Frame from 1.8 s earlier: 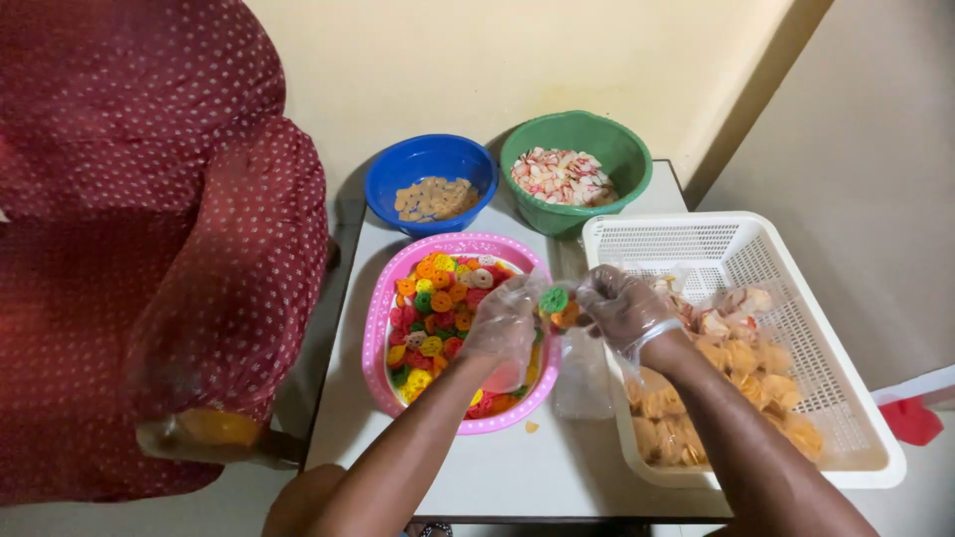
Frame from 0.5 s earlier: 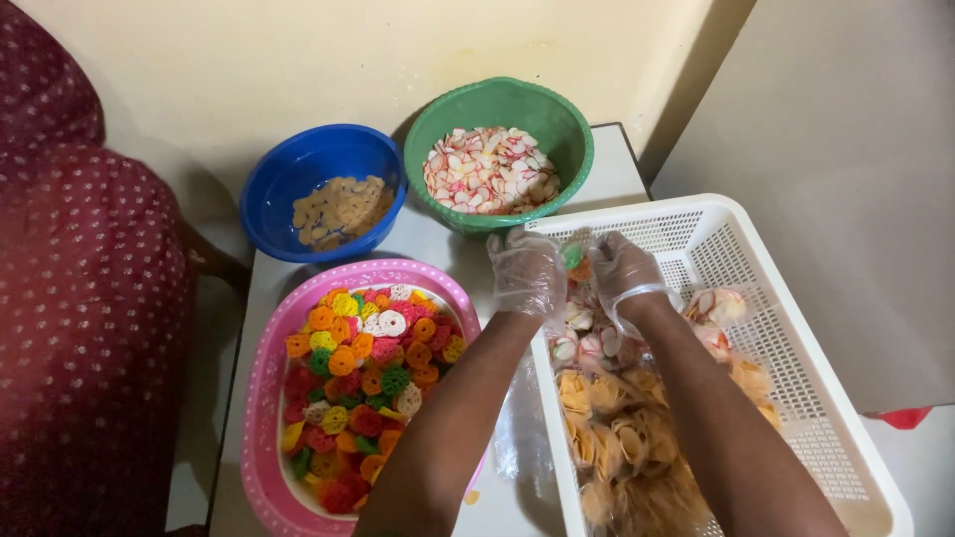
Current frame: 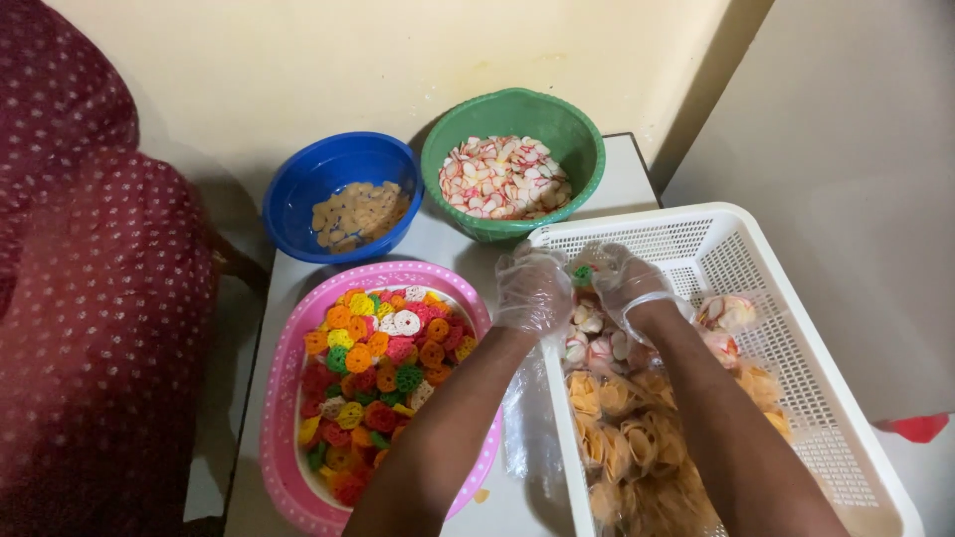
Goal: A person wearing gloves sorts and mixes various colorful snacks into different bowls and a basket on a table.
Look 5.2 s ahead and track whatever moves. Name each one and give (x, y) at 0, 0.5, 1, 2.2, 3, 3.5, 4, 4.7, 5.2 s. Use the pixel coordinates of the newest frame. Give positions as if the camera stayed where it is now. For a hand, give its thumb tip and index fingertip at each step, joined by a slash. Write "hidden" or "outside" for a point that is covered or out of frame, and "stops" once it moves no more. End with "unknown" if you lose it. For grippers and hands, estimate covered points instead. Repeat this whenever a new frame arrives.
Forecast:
small clear packet of colorful wheel snacks: (583, 277) (589, 298) stops
small clear plastic bag: hidden hidden hidden (530, 371) (457, 403) (432, 400) (421, 423) (415, 419) (426, 379)
left hand: (548, 277)/(537, 267) (545, 270)/(519, 279) (513, 351)/(480, 360) (457, 425)/(433, 415) (440, 413)/(432, 357) (416, 373)/(413, 380) (440, 434)/(448, 401) (406, 411)/(411, 394) (413, 378)/(385, 390)
right hand: (596, 277)/(604, 252) (607, 283)/(620, 243) (542, 378)/(536, 368) (539, 415)/(536, 410) (479, 380)/(476, 383) (478, 404)/(459, 372) (417, 423)/(424, 360) (412, 410)/(425, 400) (451, 368)/(469, 369)

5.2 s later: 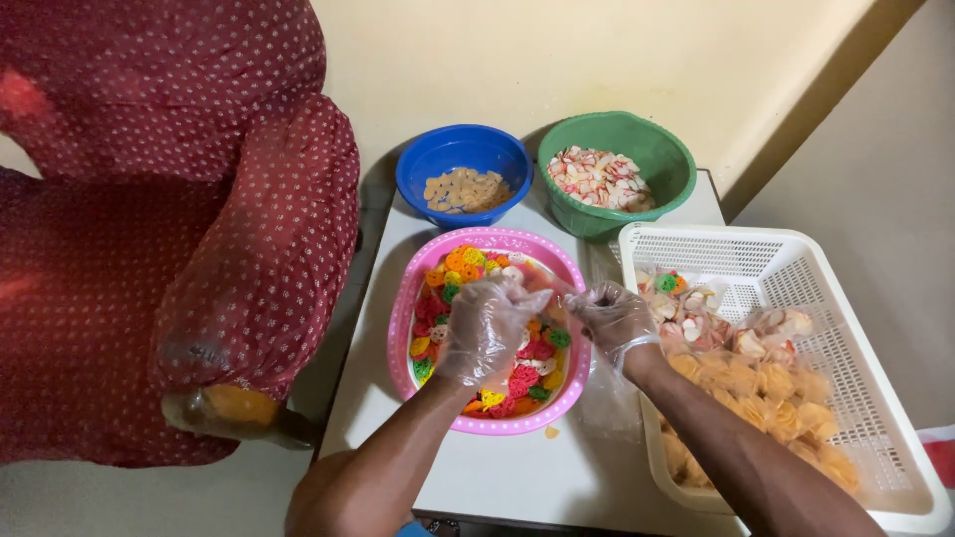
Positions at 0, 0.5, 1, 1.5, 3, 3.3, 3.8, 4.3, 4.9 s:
small clear plastic bag: (549, 304) (555, 314) (556, 315) (555, 308) (543, 319) (537, 312) (502, 290) stops
left hand: (549, 294)/(521, 302) (567, 310)/(556, 300) (575, 316)/(570, 305) (551, 303)/(550, 317) (520, 308)/(521, 319) (509, 297)/(511, 299) (475, 284)/(476, 292) (477, 285)/(480, 292) (466, 277)/(474, 291)
right hand: (565, 304)/(579, 308) (558, 318)/(561, 322) (560, 316)/(554, 321) (554, 310)/(568, 326) (566, 303)/(563, 303) (588, 287)/(576, 286) (521, 372)/(515, 338) (514, 365)/(520, 358) (523, 347)/(531, 348)

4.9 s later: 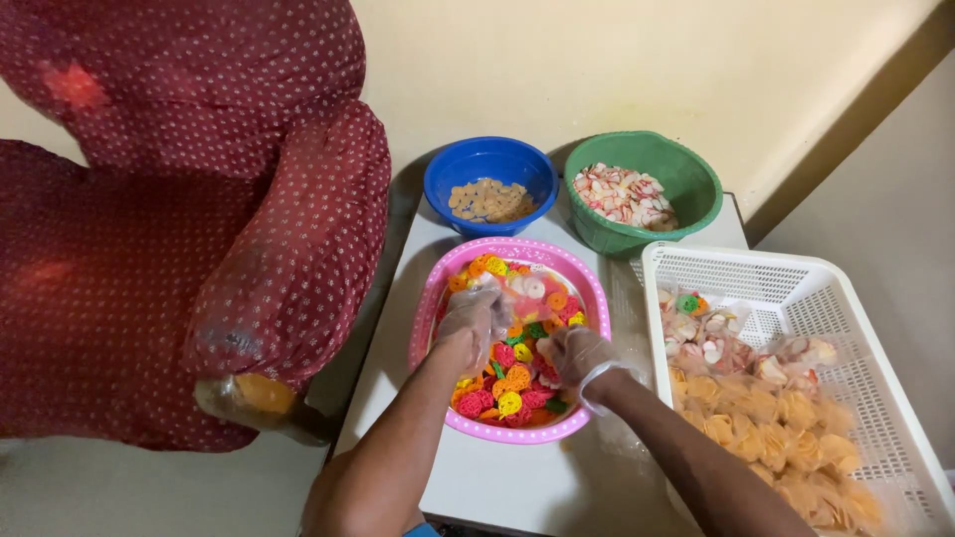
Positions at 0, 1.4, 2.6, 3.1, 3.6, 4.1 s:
small clear plastic bag: (525, 294) (537, 316) (524, 303) (524, 302) (529, 304) (544, 320)
red wheel snack: hidden hidden hidden hidden (576, 291) (555, 303)
left hand: (491, 284)/(499, 298) (529, 304)/(531, 309) (491, 283)/(511, 301) (489, 282)/(507, 296) (501, 286)/(513, 295) (529, 288)/(542, 312)
right hand: (543, 357)/(550, 358) (560, 315)/(551, 304) (541, 389)/(551, 379) (545, 370)/(554, 365) (575, 300)/(574, 279) (555, 322)/(558, 291)

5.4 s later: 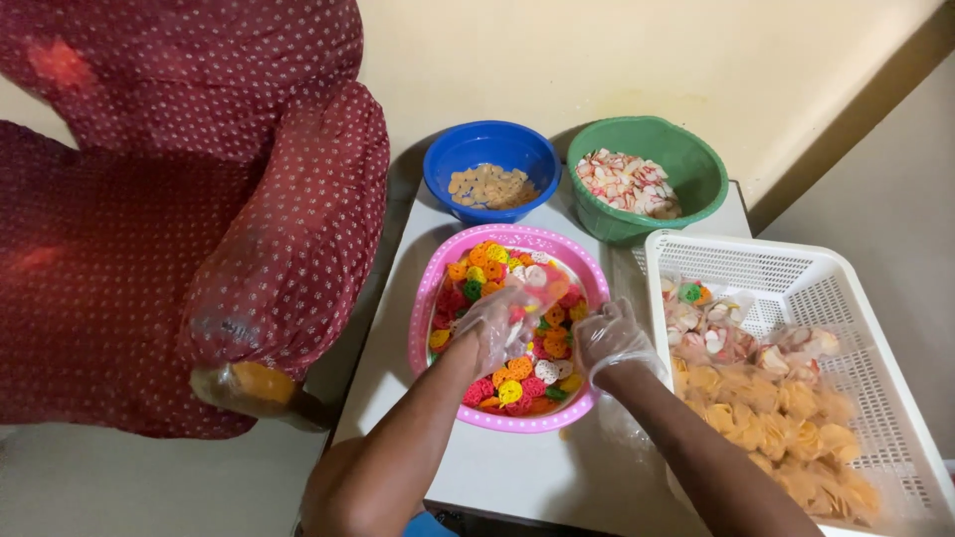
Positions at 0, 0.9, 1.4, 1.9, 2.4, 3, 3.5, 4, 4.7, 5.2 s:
small clear plastic bag: (533, 295) (532, 306) (542, 304) (546, 334) (543, 343) (547, 320) (535, 310) (529, 305) (531, 311) (526, 305)
green wheel snack: hidden hidden (592, 296) (556, 322) (538, 338) (536, 319) (517, 307) (516, 302) (524, 314) (519, 308)
left hand: (533, 295)/(527, 302) (504, 268)/(523, 306) (502, 268)/(524, 307) (539, 278)/(550, 319) (540, 289)/(545, 326) (547, 296)/(552, 312) (531, 273)/(512, 306) (517, 278)/(507, 310) (513, 289)/(512, 296) (509, 290)/(509, 296)
right hand: (587, 345)/(592, 340) (580, 360)/(576, 352) (586, 306)/(586, 296) (560, 327)/(557, 316) (559, 311)/(548, 310) (570, 298)/(564, 298) (567, 320)/(569, 314) (546, 370)/(540, 346) (549, 367)/(553, 364) (553, 345)/(561, 347)

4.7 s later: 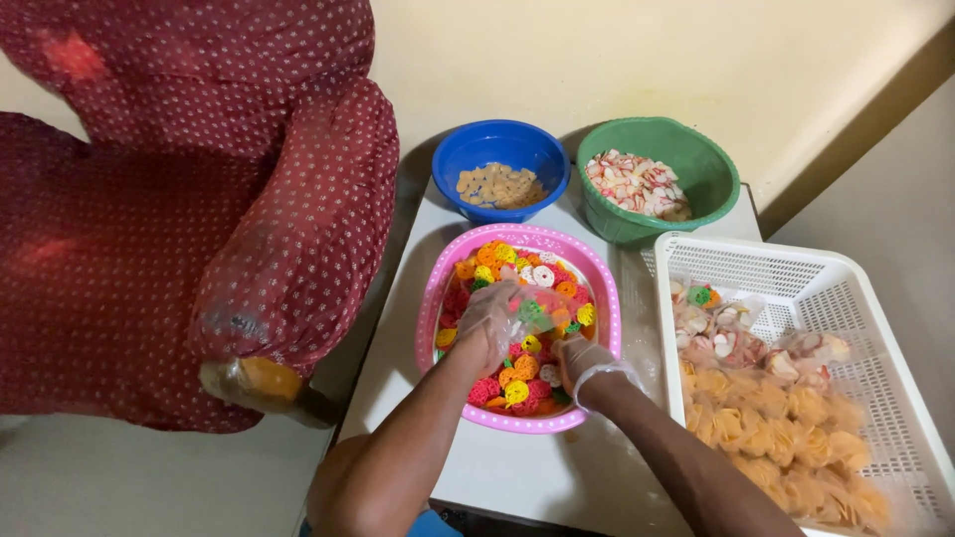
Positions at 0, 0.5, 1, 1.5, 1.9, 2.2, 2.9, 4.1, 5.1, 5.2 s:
small clear plastic bag: (539, 309) (533, 303) (535, 310) (546, 328) (549, 328) (555, 326) (553, 323) (532, 310) (533, 308) (538, 304)
green wheel snack: (531, 312) (526, 306) (529, 312) (548, 333) (557, 323) (561, 332) (554, 325) (527, 309) stops
orange wheel snack: hidden hidden (590, 277) (546, 317) (538, 334) (542, 330) (536, 334) (510, 315) stops
white wheel snack: hidden hidden hidden hidden hidden hidden hidden hidden (568, 313) (588, 286)
left hand: (520, 287)/(519, 293) (517, 287)/(516, 294) (550, 309)/(522, 297) (565, 303)/(540, 303) (564, 298)/(545, 308) (564, 295)/(548, 312) (556, 272)/(554, 285) (512, 260)/(522, 285) (522, 264)/(518, 284) (506, 263)/(517, 290)
right hand: (555, 365)/(558, 362) (560, 343)/(568, 346) (581, 288)/(585, 275) (565, 322)/(554, 312) (567, 311)/(558, 303) (572, 307)/(560, 301) (586, 313)/(565, 307) (538, 370)/(546, 370) (567, 329)/(571, 327) (583, 297)/(591, 294)

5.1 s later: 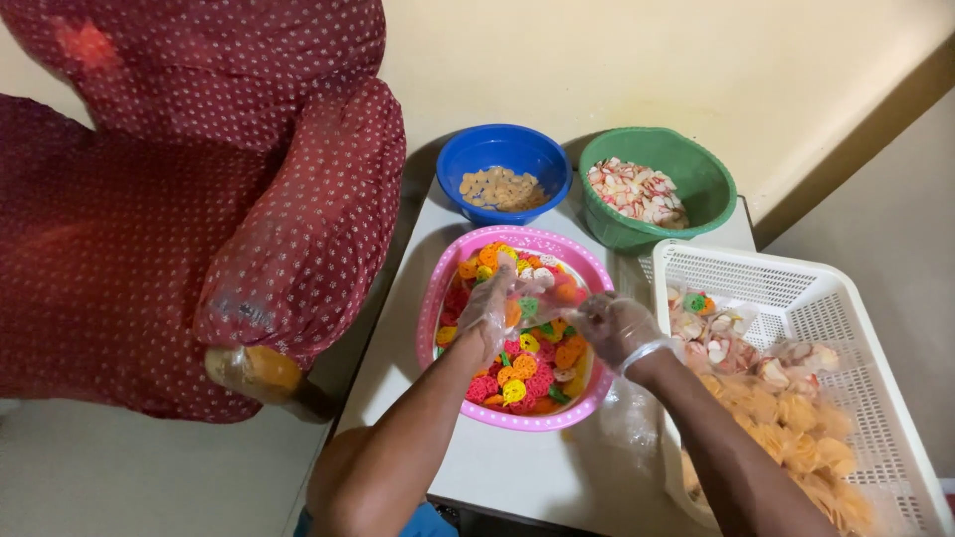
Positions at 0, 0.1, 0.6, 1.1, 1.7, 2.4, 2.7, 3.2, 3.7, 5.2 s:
small clear plastic bag: (537, 306) (542, 303) (547, 325) (547, 336) (541, 304) (537, 309) (538, 309) (538, 309) (537, 308) (544, 327)
green wheel snack: (528, 306) (530, 306) (544, 328) (551, 336) (535, 308) (534, 312) (535, 312) (535, 312) (531, 309) hidden
orange wheel snack: (512, 313) (514, 312) (528, 327) (532, 341) (517, 317) (519, 319) (520, 319) (518, 320) (515, 317) (538, 337)
white wheel snack: (570, 312) (591, 286) (567, 322) hidden hidden hidden hidden hidden hidden hidden
left hand: (528, 262)/(523, 282) (513, 260)/(522, 289) (531, 267)/(556, 309) (550, 285)/(558, 310) (516, 255)/(546, 277) (507, 265)/(530, 287) (503, 268)/(526, 289) (504, 269)/(525, 292) (505, 269)/(524, 290) (543, 279)/(560, 309)
right hand: (570, 327)/(573, 326) (587, 296)/(594, 294) (586, 325)/(590, 321) (576, 329)/(585, 340) (608, 286)/(596, 275) (525, 382)/(520, 348) (520, 379)/(519, 356) (528, 382)/(527, 368) (550, 354)/(555, 352) (554, 331)/(547, 310)

